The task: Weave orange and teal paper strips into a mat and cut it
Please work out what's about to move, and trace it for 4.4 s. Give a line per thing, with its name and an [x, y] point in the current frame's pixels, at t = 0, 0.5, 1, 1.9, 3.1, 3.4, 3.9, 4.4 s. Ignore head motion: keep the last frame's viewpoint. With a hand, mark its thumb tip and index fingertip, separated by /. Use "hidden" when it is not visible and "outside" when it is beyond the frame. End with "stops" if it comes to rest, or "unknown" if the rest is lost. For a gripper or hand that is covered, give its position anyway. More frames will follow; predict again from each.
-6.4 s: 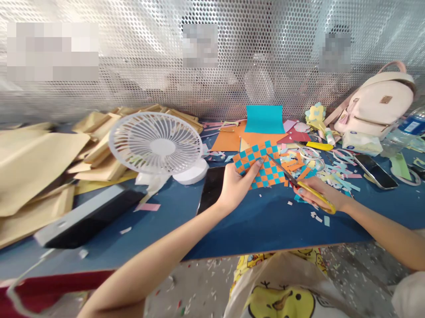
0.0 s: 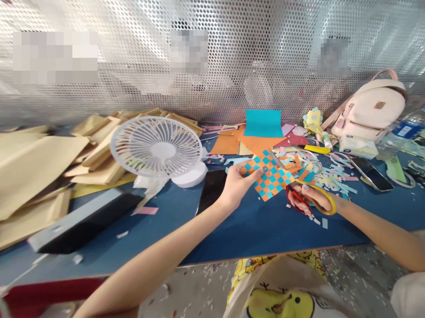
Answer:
left hand: [271, 170]/[262, 171] [272, 171]/[266, 172] [275, 174]/[271, 177] [273, 172]/[269, 173] [270, 171]/[262, 172] [264, 165]/[258, 165] stops
right hand: [302, 186]/[294, 204] [301, 187]/[295, 206] [302, 185]/[294, 204] [297, 184]/[297, 202] [293, 186]/[297, 199] [301, 187]/[299, 201] [301, 187]/[298, 202] [306, 187]/[296, 204]

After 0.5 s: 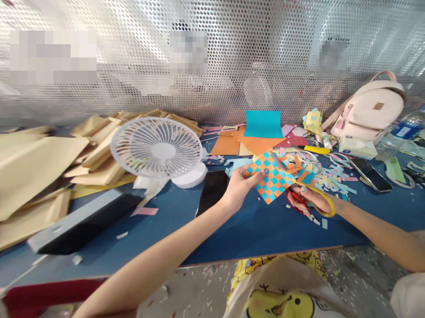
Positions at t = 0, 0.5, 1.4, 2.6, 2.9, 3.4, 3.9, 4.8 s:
orange and teal woven paper mat: [271, 177] [275, 178] [273, 177] [271, 174] [265, 171] stops
left hand: [271, 172]/[265, 173] [275, 175]/[270, 178] [272, 173]/[269, 174] [269, 172]/[262, 173] [264, 166]/[257, 165] [265, 167]/[257, 164] [262, 165]/[256, 162] [264, 166]/[258, 166]
right hand: [301, 187]/[294, 207] [301, 185]/[294, 205] [296, 185]/[297, 202] [293, 186]/[296, 199] [300, 187]/[298, 201] [301, 188]/[297, 203] [305, 187]/[296, 205] [296, 187]/[299, 198]

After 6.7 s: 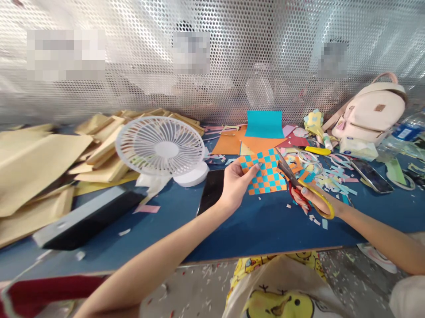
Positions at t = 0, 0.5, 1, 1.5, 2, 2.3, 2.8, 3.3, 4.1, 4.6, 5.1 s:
orange and teal woven paper mat: [265, 172] [269, 179] [267, 177] [263, 173] [264, 176] [263, 175] [261, 174] [262, 169] [262, 158] [268, 164] [267, 164]
left hand: [263, 164]/[257, 162] [271, 172]/[263, 168] [270, 169]/[263, 169] [267, 164]/[261, 166] [269, 165]/[262, 168] [268, 165]/[261, 167] [267, 163]/[259, 165] [265, 161]/[258, 160] [263, 162]/[264, 163] [271, 168]/[269, 164] [271, 167]/[268, 162]
right hand: [300, 190]/[302, 201] [299, 189]/[300, 200] [298, 188]/[303, 196] [296, 187]/[305, 197] [303, 192]/[305, 200] [298, 189]/[305, 198] [297, 190]/[308, 198] [297, 184]/[307, 194] [307, 188]/[302, 202] [305, 185]/[297, 195] [301, 184]/[302, 196]

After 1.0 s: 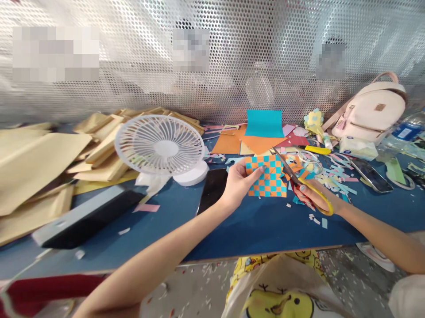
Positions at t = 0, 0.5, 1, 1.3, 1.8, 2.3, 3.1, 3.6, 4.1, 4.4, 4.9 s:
orange and teal woven paper mat: [266, 176] [263, 173] [263, 175] [263, 174] [260, 173] [262, 168] [262, 157] [268, 163] [267, 163] [264, 163] [262, 163]
left hand: [270, 168]/[262, 168] [267, 163]/[260, 165] [268, 164]/[262, 167] [267, 164]/[261, 166] [267, 162]/[259, 164] [265, 160]/[258, 160] [263, 161]/[264, 162] [271, 167]/[268, 163] [270, 166]/[268, 161] [266, 162]/[265, 164] [266, 158]/[264, 164]
right hand: [298, 187]/[303, 195] [296, 187]/[305, 196] [303, 191]/[305, 199] [298, 188]/[305, 197] [297, 189]/[308, 197] [297, 183]/[307, 193] [307, 187]/[301, 201] [305, 184]/[297, 194] [301, 183]/[302, 195] [299, 187]/[306, 199] [298, 190]/[307, 202]

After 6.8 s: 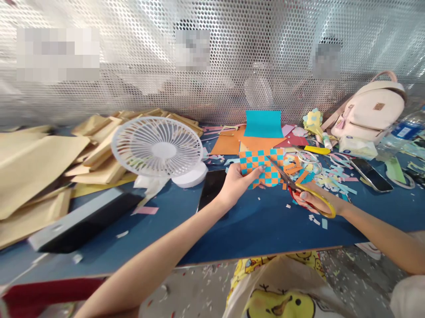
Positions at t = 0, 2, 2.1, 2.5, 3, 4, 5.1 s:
orange and teal woven paper mat: [262, 168] [279, 177] [279, 176] [274, 172] [273, 172] [277, 176] [270, 170]
left hand: [271, 168]/[265, 171] [282, 185]/[284, 189] [282, 184]/[283, 189] [273, 176]/[270, 184] [271, 174]/[270, 181] [277, 180]/[268, 188] [268, 167]/[268, 176]

